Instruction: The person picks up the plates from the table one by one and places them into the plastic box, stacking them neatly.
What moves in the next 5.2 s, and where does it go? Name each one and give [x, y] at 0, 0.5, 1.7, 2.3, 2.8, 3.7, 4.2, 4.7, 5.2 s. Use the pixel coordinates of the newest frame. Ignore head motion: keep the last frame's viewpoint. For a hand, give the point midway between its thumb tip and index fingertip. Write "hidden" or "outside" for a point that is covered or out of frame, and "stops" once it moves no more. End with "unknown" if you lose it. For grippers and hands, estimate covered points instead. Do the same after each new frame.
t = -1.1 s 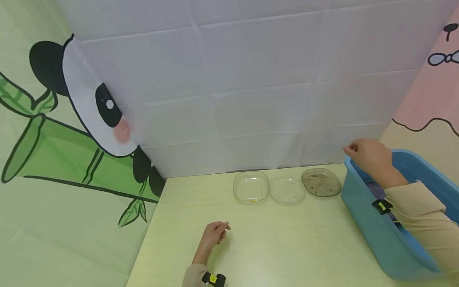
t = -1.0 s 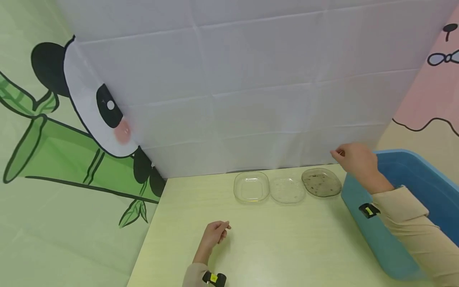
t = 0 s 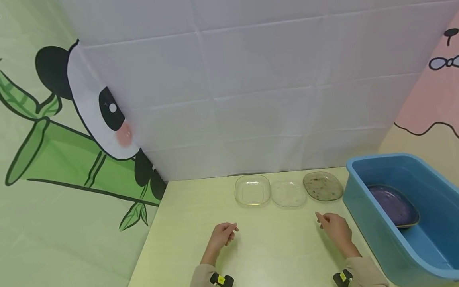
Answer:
clear yellow-rimmed plate: [252, 191] [252, 191] [252, 191] [252, 191] [253, 190] [251, 190] [252, 186] [257, 199] [265, 223]
left hand: [231, 226] [236, 217] [239, 205] [239, 205] [238, 205] [236, 205] [234, 203] [232, 215] [235, 235]
right hand: [310, 218] [315, 222] [320, 226] [319, 228] [320, 229] [322, 235] [324, 235] [323, 236] [310, 229]

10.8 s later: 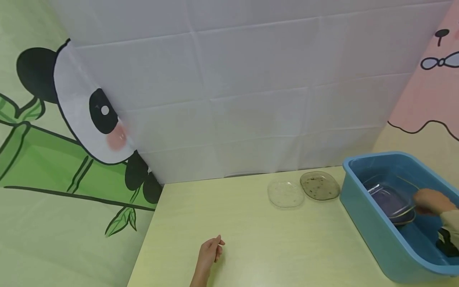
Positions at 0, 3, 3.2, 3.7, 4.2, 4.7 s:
left hand: [217, 239] [215, 239] [216, 238] [221, 234] [229, 235] [232, 240]

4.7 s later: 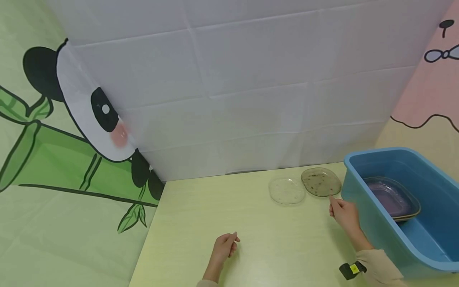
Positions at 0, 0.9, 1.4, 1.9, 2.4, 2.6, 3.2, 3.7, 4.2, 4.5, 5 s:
clear textured plate: [287, 190] [287, 190] [287, 190] [287, 190] [287, 190] [287, 190] [287, 189] [285, 189] [278, 185] [272, 188] [262, 209]
left hand: [232, 236] [236, 232] [248, 219] [265, 204] [271, 204] [271, 203] [273, 203] [269, 203] [261, 202] [255, 206] [245, 227]
right hand: [323, 202] [334, 216] [327, 222] [326, 224] [321, 224] [322, 224] [322, 225] [319, 225] [318, 224] [316, 223] [310, 226]

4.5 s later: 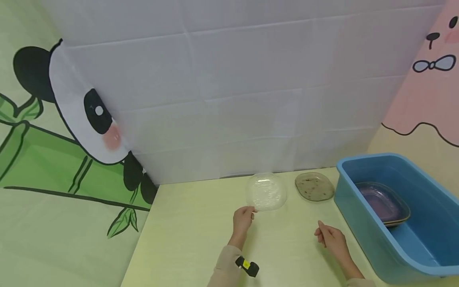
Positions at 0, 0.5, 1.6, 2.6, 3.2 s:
clear textured plate: [266, 192] [256, 213] [264, 218] [268, 216] [306, 181]
left hand: [248, 210] [238, 232] [247, 238] [250, 238] [241, 240]
right hand: [310, 227] [303, 230] [283, 224] [284, 220] [324, 193]

